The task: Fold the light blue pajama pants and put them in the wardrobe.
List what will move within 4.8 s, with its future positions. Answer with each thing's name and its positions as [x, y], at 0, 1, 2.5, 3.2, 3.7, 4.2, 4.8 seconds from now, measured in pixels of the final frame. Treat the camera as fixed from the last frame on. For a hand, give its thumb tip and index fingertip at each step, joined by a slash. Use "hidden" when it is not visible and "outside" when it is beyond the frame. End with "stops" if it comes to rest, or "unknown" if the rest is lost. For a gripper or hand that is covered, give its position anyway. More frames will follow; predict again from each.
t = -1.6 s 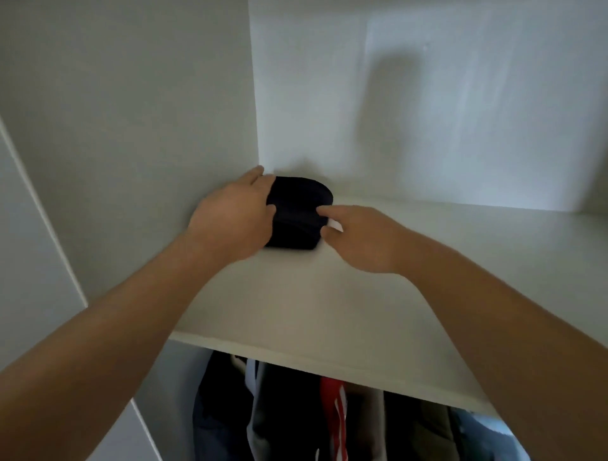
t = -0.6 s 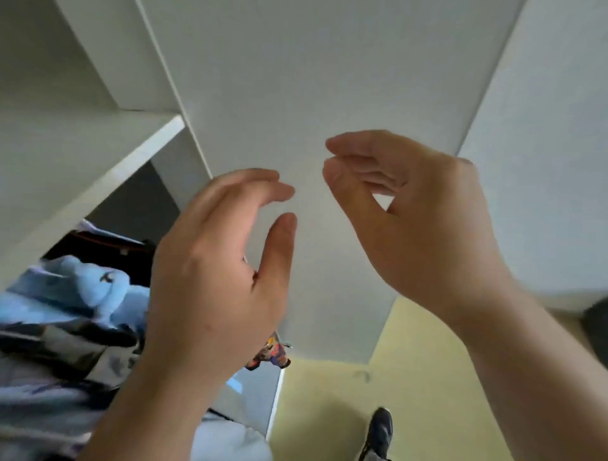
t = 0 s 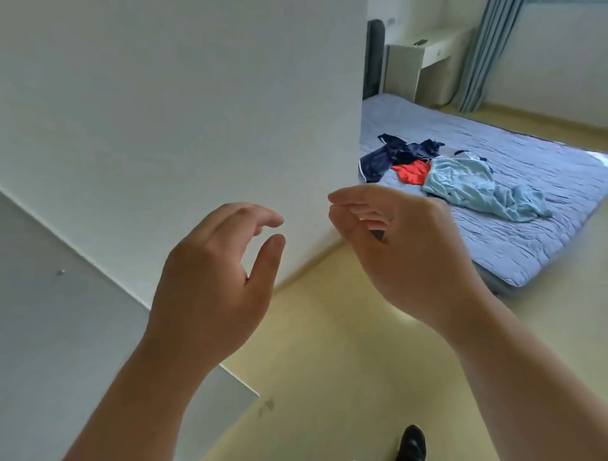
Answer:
light blue pajama pants: [480, 190] [480, 190] [480, 190] [466, 192] [491, 162] [524, 146] [547, 132]
left hand: [273, 236]/[277, 221] [470, 121]/[471, 120] [428, 164]/[428, 167] [431, 184]/[432, 186] [475, 148]/[475, 148] [532, 115]/[539, 110] [562, 85]/[554, 77]
right hand: [337, 210]/[329, 196] [517, 106]/[510, 106] [447, 153]/[449, 155] [438, 186]/[444, 191] [474, 163]/[487, 165] [544, 128]/[539, 127] [597, 54]/[589, 55]

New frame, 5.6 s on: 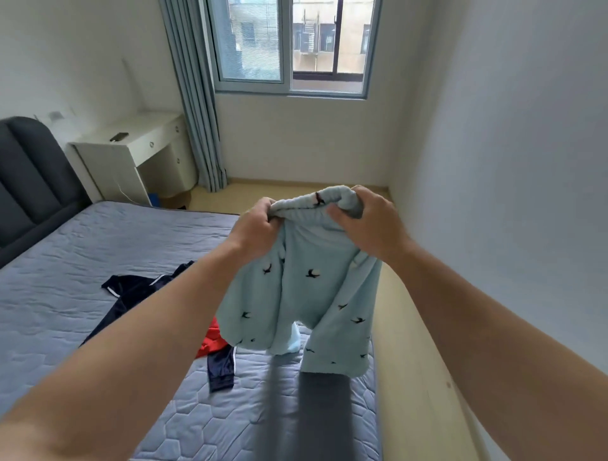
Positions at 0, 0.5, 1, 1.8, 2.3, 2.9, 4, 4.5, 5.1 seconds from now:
light blue pajama pants: [304, 280] [343, 264] [340, 268] [312, 255] [316, 243] [314, 232] [309, 214] [306, 215] [302, 213]
left hand: [279, 215]/[280, 213] [282, 252]/[282, 248] [264, 153]/[261, 160] [258, 121]/[251, 117] [231, 112]/[253, 113] [218, 118]/[232, 93] [232, 87]/[201, 83] [215, 88]/[175, 82] [209, 88]/[180, 64]
right hand: [331, 206]/[345, 209] [386, 125]/[390, 136] [443, 109]/[442, 124] [419, 149]/[420, 159] [415, 146]/[416, 124] [424, 127]/[415, 131] [424, 93]/[425, 88] [453, 94]/[438, 101] [388, 109]/[413, 96]

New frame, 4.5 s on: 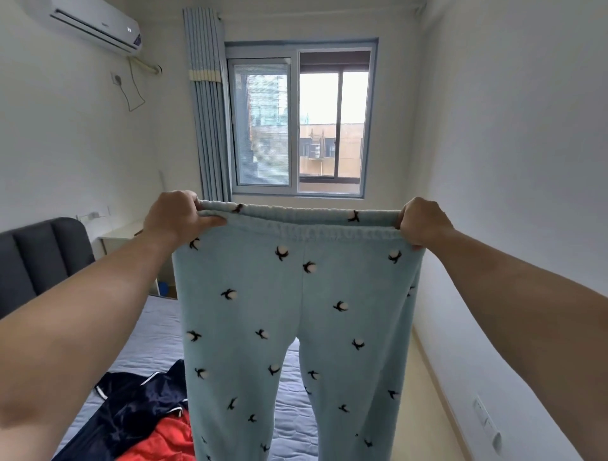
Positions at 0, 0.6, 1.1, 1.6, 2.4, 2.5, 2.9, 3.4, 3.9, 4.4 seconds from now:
light blue pajama pants: [299, 318] [296, 317] [296, 326] [300, 319] [318, 322] [314, 326] [312, 329] [305, 328] [299, 335] [284, 343]
left hand: [226, 221]/[197, 218] [222, 220]/[202, 205] [227, 232]/[202, 236] [225, 228]/[220, 225] [269, 222]/[264, 228] [276, 224]/[275, 222] [310, 221]/[312, 223] [316, 234]/[303, 231] [285, 226]/[293, 224] [268, 233]/[279, 230]
right hand: [412, 224]/[402, 228] [359, 238]/[380, 227] [383, 242]/[400, 239] [370, 241]/[394, 234] [359, 234]/[345, 228] [358, 232]/[338, 233] [321, 244]/[331, 243] [317, 217]/[322, 222] [314, 267]/[324, 256] [306, 278]/[307, 283]

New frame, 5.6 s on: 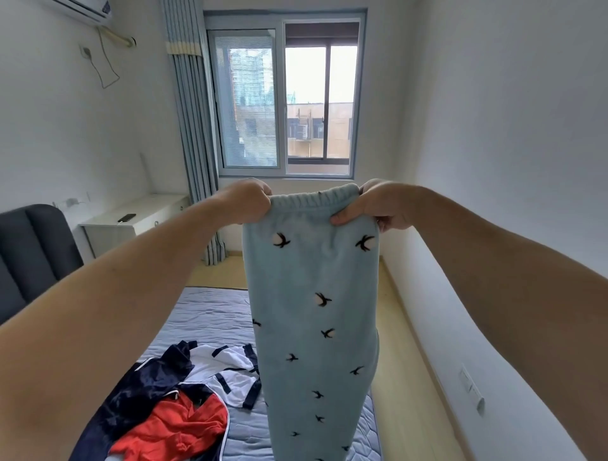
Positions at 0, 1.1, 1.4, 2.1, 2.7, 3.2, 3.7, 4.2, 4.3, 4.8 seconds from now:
light blue pajama pants: [313, 323] [305, 309] [311, 247] [319, 373] [313, 449] outside outside [309, 460] [312, 450] [328, 407]
left hand: [256, 205]/[270, 213] [299, 218]/[290, 209] [295, 192]/[285, 182] [299, 410]/[294, 401] outside outside outside outside outside [311, 376]/[314, 376]
right hand: [333, 229]/[339, 215] [328, 217]/[329, 208] [331, 196]/[342, 190] [334, 405]/[345, 393] outside outside outside outside outside [340, 383]/[340, 381]

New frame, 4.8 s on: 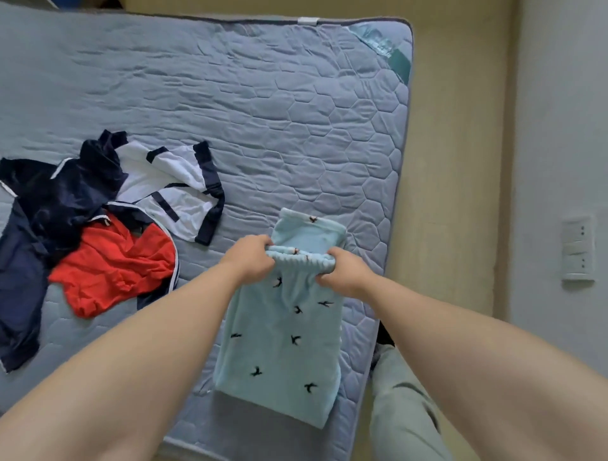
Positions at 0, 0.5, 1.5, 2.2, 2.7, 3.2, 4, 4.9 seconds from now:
light blue pajama pants: [285, 323] [299, 297] [295, 303] [285, 329] [287, 336] [273, 348] [278, 348] [195, 450]
left hand: [265, 260]/[273, 255] [293, 216]/[294, 212] [284, 244]/[287, 223] unknown
right hand: [319, 277]/[324, 266] [330, 228]/[334, 226] [327, 248]/[330, 240] [304, 299]/[308, 291] [292, 331]/[277, 298] [271, 405]/[248, 366] [290, 370]/[311, 394] outside

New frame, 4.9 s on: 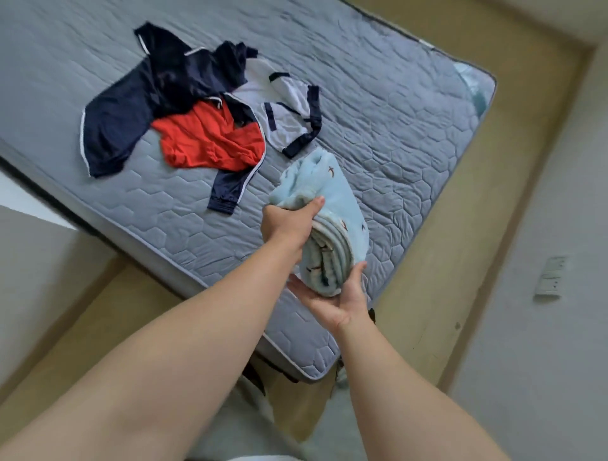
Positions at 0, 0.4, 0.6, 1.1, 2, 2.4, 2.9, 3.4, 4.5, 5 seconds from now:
light blue pajama pants: [321, 221] [189, 151] outside hidden hidden hidden hidden hidden hidden hidden
left hand: [324, 194]/[295, 205] [124, 113]/[129, 151] outside unknown
right hand: [360, 252]/[304, 264] [298, 181]/[251, 199] [108, 160]/[97, 188] unknown

